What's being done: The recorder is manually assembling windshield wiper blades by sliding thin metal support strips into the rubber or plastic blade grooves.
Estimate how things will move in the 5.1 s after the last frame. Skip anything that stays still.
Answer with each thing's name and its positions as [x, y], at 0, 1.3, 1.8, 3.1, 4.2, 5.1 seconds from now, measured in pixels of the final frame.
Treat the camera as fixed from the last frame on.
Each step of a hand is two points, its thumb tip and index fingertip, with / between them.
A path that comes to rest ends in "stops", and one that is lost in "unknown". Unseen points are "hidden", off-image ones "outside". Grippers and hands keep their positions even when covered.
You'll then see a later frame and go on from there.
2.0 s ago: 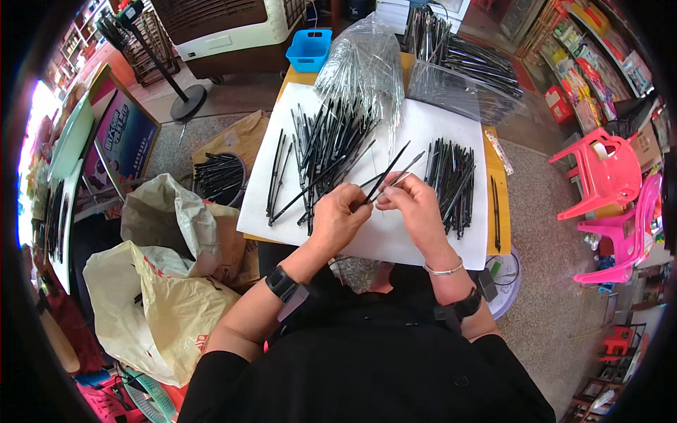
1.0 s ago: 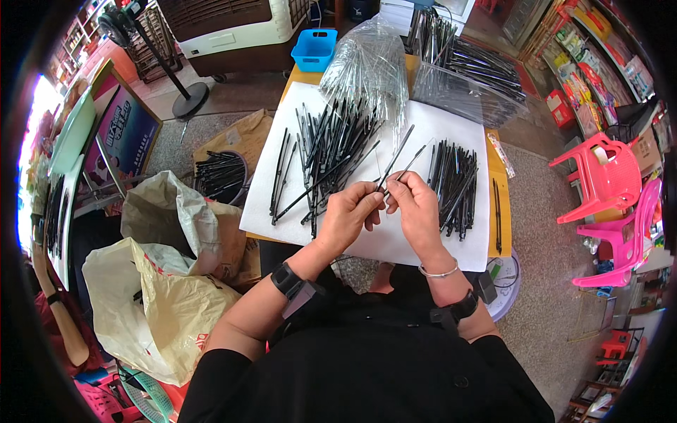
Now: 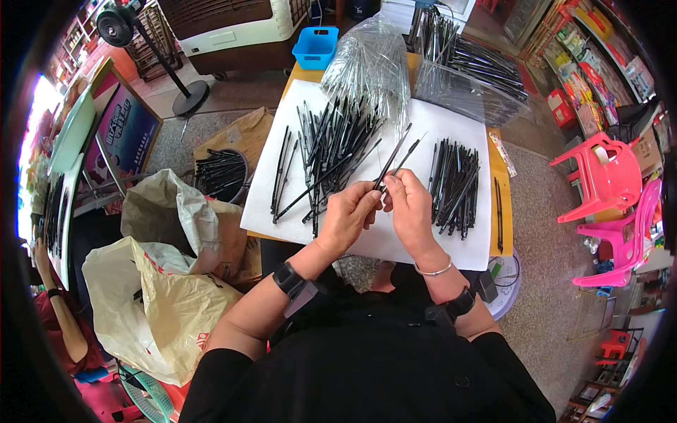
black hinged metal rib: [385, 178] [375, 194] [375, 191] hidden hidden hidden
thin silver wire strip: hidden hidden hidden [379, 180] [401, 185] [414, 185]
left hand: [376, 193]/[379, 197] [378, 196]/[379, 197] [369, 187]/[374, 187] [435, 211]/[429, 197] [316, 173]/[310, 171] [294, 174]/[298, 169]
right hand: [390, 177]/[388, 184] [386, 178]/[385, 183] [389, 177]/[381, 179] [469, 186]/[475, 187] [411, 207]/[412, 204] [440, 184]/[434, 181]

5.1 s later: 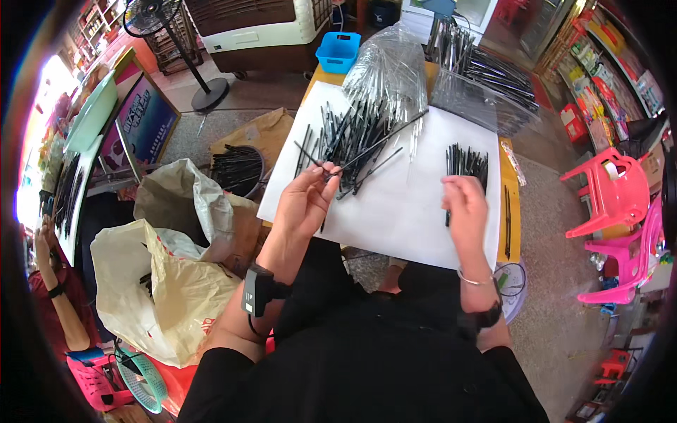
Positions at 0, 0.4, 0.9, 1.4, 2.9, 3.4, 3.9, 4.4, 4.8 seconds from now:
black hinged metal rib: [344, 166] [391, 215] [392, 218] [393, 219] [386, 217] [378, 209] [384, 215] [386, 210] [388, 201]
left hand: [313, 170]/[317, 165] [387, 205]/[392, 196] [389, 213]/[395, 200] [389, 217]/[395, 202] [384, 202]/[386, 202] [375, 199]/[376, 200] [387, 208]/[388, 210] [391, 209]/[392, 209] [396, 205]/[397, 205]
right hand: [451, 186]/[446, 183] [428, 185]/[424, 181] [427, 185]/[422, 183] [421, 188]/[416, 187] [424, 190]/[418, 187] [417, 193]/[410, 184] [417, 187]/[408, 188] [412, 190]/[405, 188] [409, 188]/[405, 189]

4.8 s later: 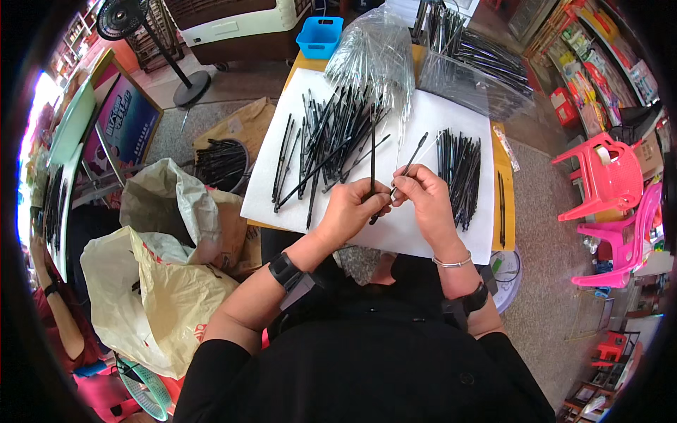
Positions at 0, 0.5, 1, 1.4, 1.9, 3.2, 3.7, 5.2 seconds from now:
thin silver wire strip: [413, 165] [411, 163] [404, 167] [399, 166] [398, 167] [400, 168] [400, 160] hidden
left hand: [386, 196]/[387, 196] [387, 194]/[389, 198] [383, 190]/[385, 192] [384, 188]/[385, 191] [381, 188]/[383, 190] [387, 190]/[385, 191] [386, 187]/[386, 187] [306, 184]/[298, 178]
right hand: [400, 179]/[396, 179] [401, 175]/[396, 177] [394, 177]/[392, 178] [392, 174]/[393, 167] [393, 178]/[388, 168] [398, 177]/[392, 172] [393, 170]/[390, 163] [392, 183]/[391, 181]

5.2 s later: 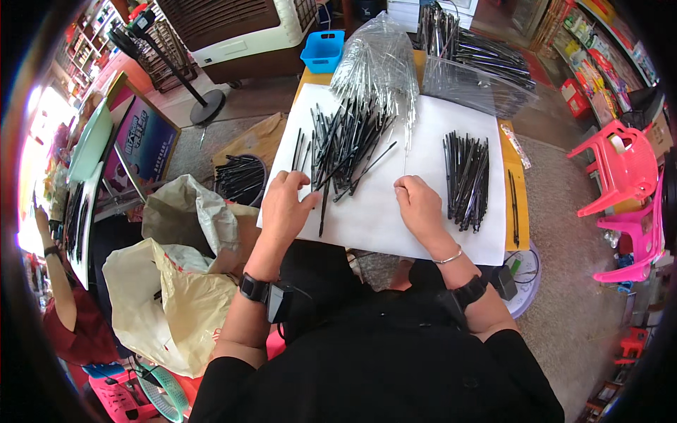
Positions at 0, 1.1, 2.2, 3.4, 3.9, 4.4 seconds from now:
black hinged metal rib: [323, 182] [356, 187] [365, 174] [382, 202] [386, 204] [386, 207]
thin silver wire strip: [405, 167] [407, 147] hidden [422, 168] [416, 172] [411, 175]
left hand: [316, 194]/[308, 189] [352, 183]/[357, 184] [360, 192]/[362, 186] [378, 208]/[382, 198] stops
right hand: [400, 189]/[399, 187] [402, 168]/[409, 170] [413, 169]/[415, 170] [423, 172]/[417, 169] [408, 179]/[403, 177] [408, 178]/[402, 177]

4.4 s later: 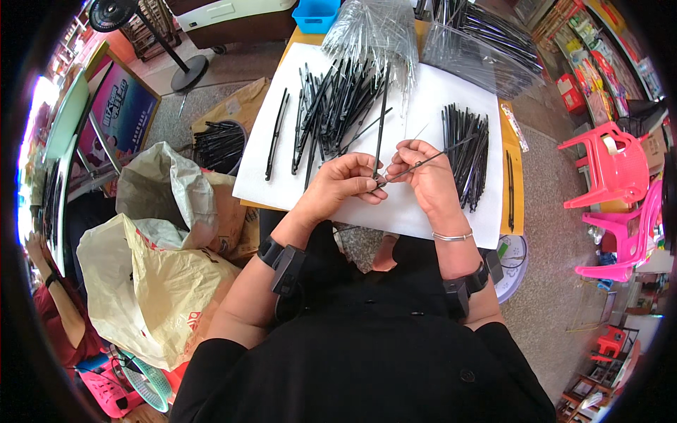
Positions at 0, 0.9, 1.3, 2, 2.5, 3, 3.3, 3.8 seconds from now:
thin silver wire strip: [408, 145] [405, 143] [405, 140] [405, 141] [409, 155] [419, 149] [423, 152] [410, 150]
left hand: [371, 180]/[377, 168] [373, 182]/[378, 167] [373, 183]/[377, 167] [374, 182]/[376, 171] [373, 175]/[371, 172] [380, 184]/[382, 178] [385, 186]/[382, 182] [390, 172]/[391, 172]
right hand: [405, 148]/[398, 147] [399, 150]/[392, 147] [400, 146]/[393, 146] [402, 144]/[395, 143] [404, 160]/[398, 154] [407, 162]/[401, 157] [411, 163]/[402, 160] [405, 161]/[401, 152]

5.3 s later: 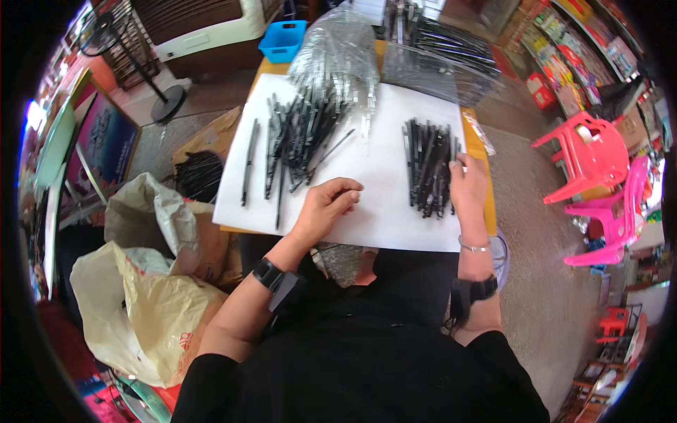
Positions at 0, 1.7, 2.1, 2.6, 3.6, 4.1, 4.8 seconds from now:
black hinged metal rib: hidden [297, 165] [360, 181] [341, 162] [351, 180] [351, 188] [356, 195]
thin silver wire strip: hidden hidden hidden [370, 131] [391, 164] [396, 169] [383, 161]
left hand: [356, 194]/[361, 190] [258, 168]/[264, 152] [338, 198]/[345, 198] [342, 178]/[345, 175] [347, 197]/[352, 188] [347, 201]/[352, 189] [349, 206]/[355, 192]
right hand: [455, 163]/[460, 158] [349, 187]/[348, 177] [362, 176]/[356, 170] [373, 148]/[381, 149] [414, 159]/[406, 157] [393, 168]/[390, 161] [379, 164]/[377, 160]

